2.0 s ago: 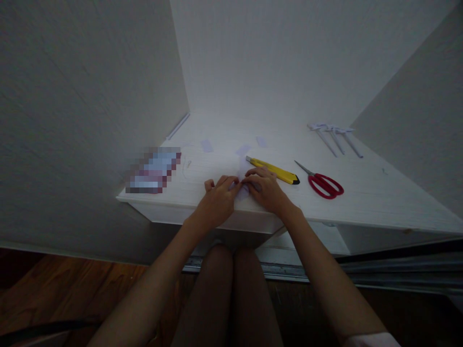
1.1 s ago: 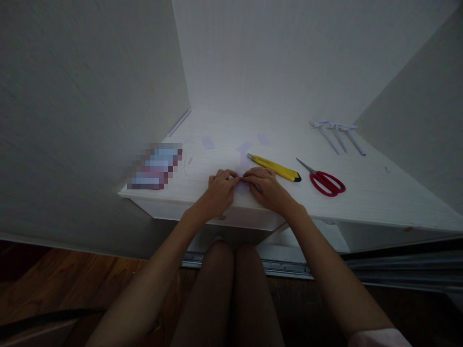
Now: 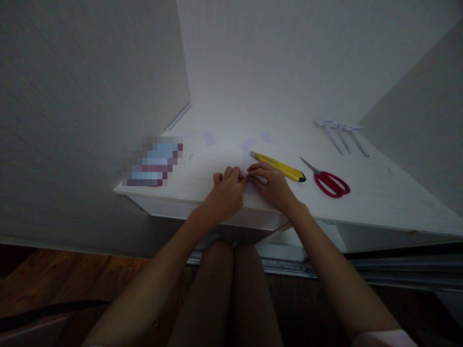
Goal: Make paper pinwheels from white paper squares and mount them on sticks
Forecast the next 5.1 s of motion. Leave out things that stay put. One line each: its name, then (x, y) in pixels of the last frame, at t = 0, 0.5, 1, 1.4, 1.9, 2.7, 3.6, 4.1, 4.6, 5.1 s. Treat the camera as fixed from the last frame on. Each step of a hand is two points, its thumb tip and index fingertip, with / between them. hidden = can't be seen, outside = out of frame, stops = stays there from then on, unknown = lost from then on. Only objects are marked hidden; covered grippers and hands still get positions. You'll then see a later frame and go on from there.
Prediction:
folded white paper pinwheel: (247, 179) (246, 177) (249, 179) (251, 177) (252, 176) (256, 180) (255, 179) (254, 180) stops
left hand: (237, 190)/(247, 184) (236, 188)/(249, 183) (235, 181)/(250, 183) (236, 181)/(250, 181) (235, 183)/(251, 180) (239, 188)/(252, 182) (240, 188)/(253, 182) (240, 188)/(253, 182) (238, 187)/(252, 182) (236, 186)/(253, 180)
right hand: (251, 176)/(245, 177) (253, 180)/(247, 182) (258, 178)/(251, 179) (259, 178)/(251, 180) (262, 176)/(254, 176) (263, 194)/(265, 186) (266, 180)/(268, 174) (259, 178)/(258, 170) (255, 181)/(249, 179) (254, 183)/(248, 180)

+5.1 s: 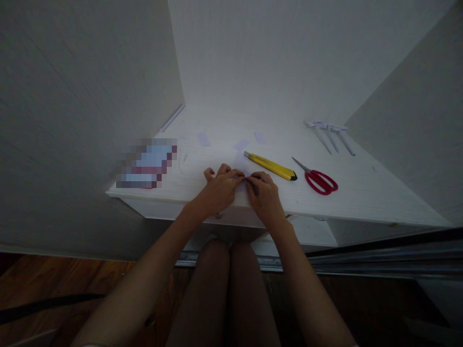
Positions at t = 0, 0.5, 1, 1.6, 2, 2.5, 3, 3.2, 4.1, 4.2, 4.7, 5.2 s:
yellow utility knife: (271, 166) (271, 166) (271, 166) (271, 166) (270, 164) (296, 117) (309, 148) (303, 162) (295, 165) (295, 166) (292, 174) (288, 178)
left hand: (231, 187)/(247, 180) (231, 184)/(246, 179) (228, 181)/(249, 178) (237, 184)/(248, 185) (252, 192)/(249, 182) (261, 197)/(249, 183) (264, 192)/(249, 181) (260, 191)/(251, 180) (244, 180)/(252, 185) (244, 181)/(252, 186) (244, 190)/(250, 184) (246, 191)/(250, 182)
right hand: (248, 182)/(242, 180) (249, 182)/(243, 179) (250, 183)/(244, 178) (251, 179)/(247, 180) (274, 168)/(262, 153) (301, 121)/(287, 124) (287, 137)/(282, 141) (270, 157)/(272, 161) (261, 162)/(263, 166) (258, 165)/(259, 168) (257, 168)/(251, 169) (255, 171)/(253, 174)

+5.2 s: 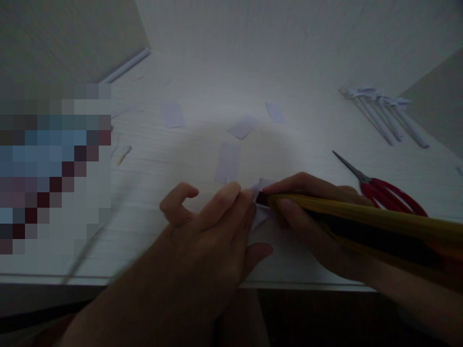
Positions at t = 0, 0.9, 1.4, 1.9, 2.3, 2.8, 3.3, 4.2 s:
yellow utility knife: (365, 227) (359, 234) (360, 237) (361, 216) (372, 154) (341, 120) (341, 117) (333, 114)
left hand: (252, 248)/(261, 217) (248, 255)/(261, 229) (249, 253)/(259, 228) (245, 252)/(257, 229) (245, 244)/(259, 222) (243, 249)/(261, 222) (243, 250)/(256, 225) (235, 261)/(259, 230)
right hand: (279, 201)/(271, 205) (277, 208)/(270, 204) (277, 210)/(269, 204) (290, 194)/(282, 185) (302, 146)/(300, 167) (262, 173)/(273, 191) (261, 176)/(274, 194) (260, 179)/(277, 196)

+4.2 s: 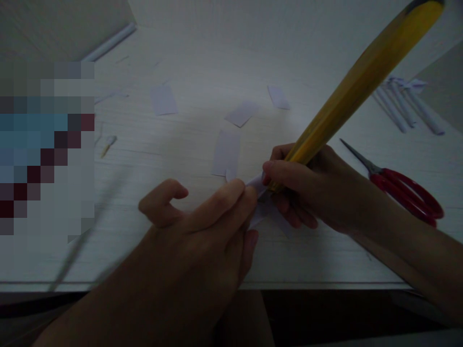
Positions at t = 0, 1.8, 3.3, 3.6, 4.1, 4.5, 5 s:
yellow utility knife: (354, 91) (350, 87) (349, 91) (349, 93) (405, 98) hidden hidden
left hand: (234, 266)/(260, 227) (236, 263)/(253, 230) (234, 247)/(251, 230) (236, 232)/(253, 219) (239, 237)/(253, 224) (248, 237)/(259, 216) (251, 225)/(254, 216)
right hand: (262, 172)/(281, 192) (259, 168)/(277, 188) (262, 168)/(277, 189) (261, 167)/(278, 189) (294, 138)/(290, 180) (372, 135)/(316, 153) (274, 185)/(261, 171)

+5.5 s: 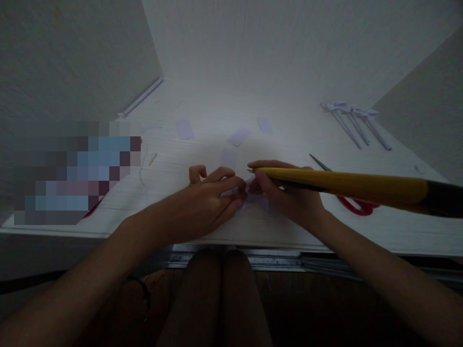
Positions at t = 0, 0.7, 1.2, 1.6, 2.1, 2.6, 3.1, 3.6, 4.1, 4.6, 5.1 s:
yellow utility knife: (358, 186) (340, 189) (339, 190) (336, 216) (334, 219) (334, 183) (332, 180) (333, 171) stops
right hand: (256, 174)/(249, 169) (261, 182)/(271, 182) (258, 185)/(268, 185) (257, 193)/(266, 200) (259, 196)/(271, 201) (263, 180)/(273, 181) (262, 180)/(272, 182) (264, 173)/(273, 178) stops

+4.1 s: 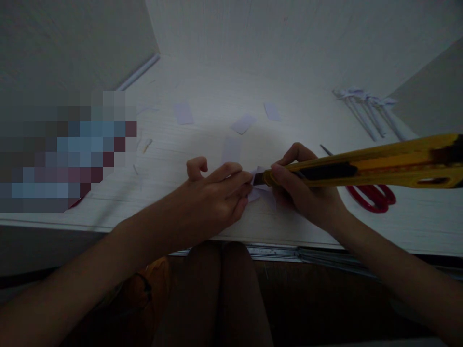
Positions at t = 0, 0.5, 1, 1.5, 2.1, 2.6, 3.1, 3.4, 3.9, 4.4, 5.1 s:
yellow utility knife: (362, 166) (362, 164) (362, 164) (373, 169) (306, 178) (302, 182) hidden hidden hidden hidden hidden
short toothpick pin with paper tip: (148, 146) (148, 146) (148, 146) (148, 146) (148, 146) (148, 146) (144, 136) (136, 137) (262, 154) (252, 177) (252, 177)
left hand: (241, 200)/(247, 195) (241, 199)/(250, 194) (241, 199)/(249, 194) (240, 199)/(250, 193) (249, 202)/(251, 192) (247, 204)/(246, 194) (244, 205)/(254, 177) (244, 206)/(255, 176) (247, 201)/(250, 192) (245, 201)/(250, 189) (246, 201)/(248, 189)
right hand: (272, 166)/(283, 172) (273, 166)/(284, 171) (275, 165)/(285, 171) (285, 159)/(289, 163) (295, 143)/(273, 139) (260, 120)/(240, 120) (154, 141)/(147, 144) (153, 145)/(152, 149) (266, 152)/(265, 163) (271, 181)/(258, 186) (265, 179)/(257, 184)

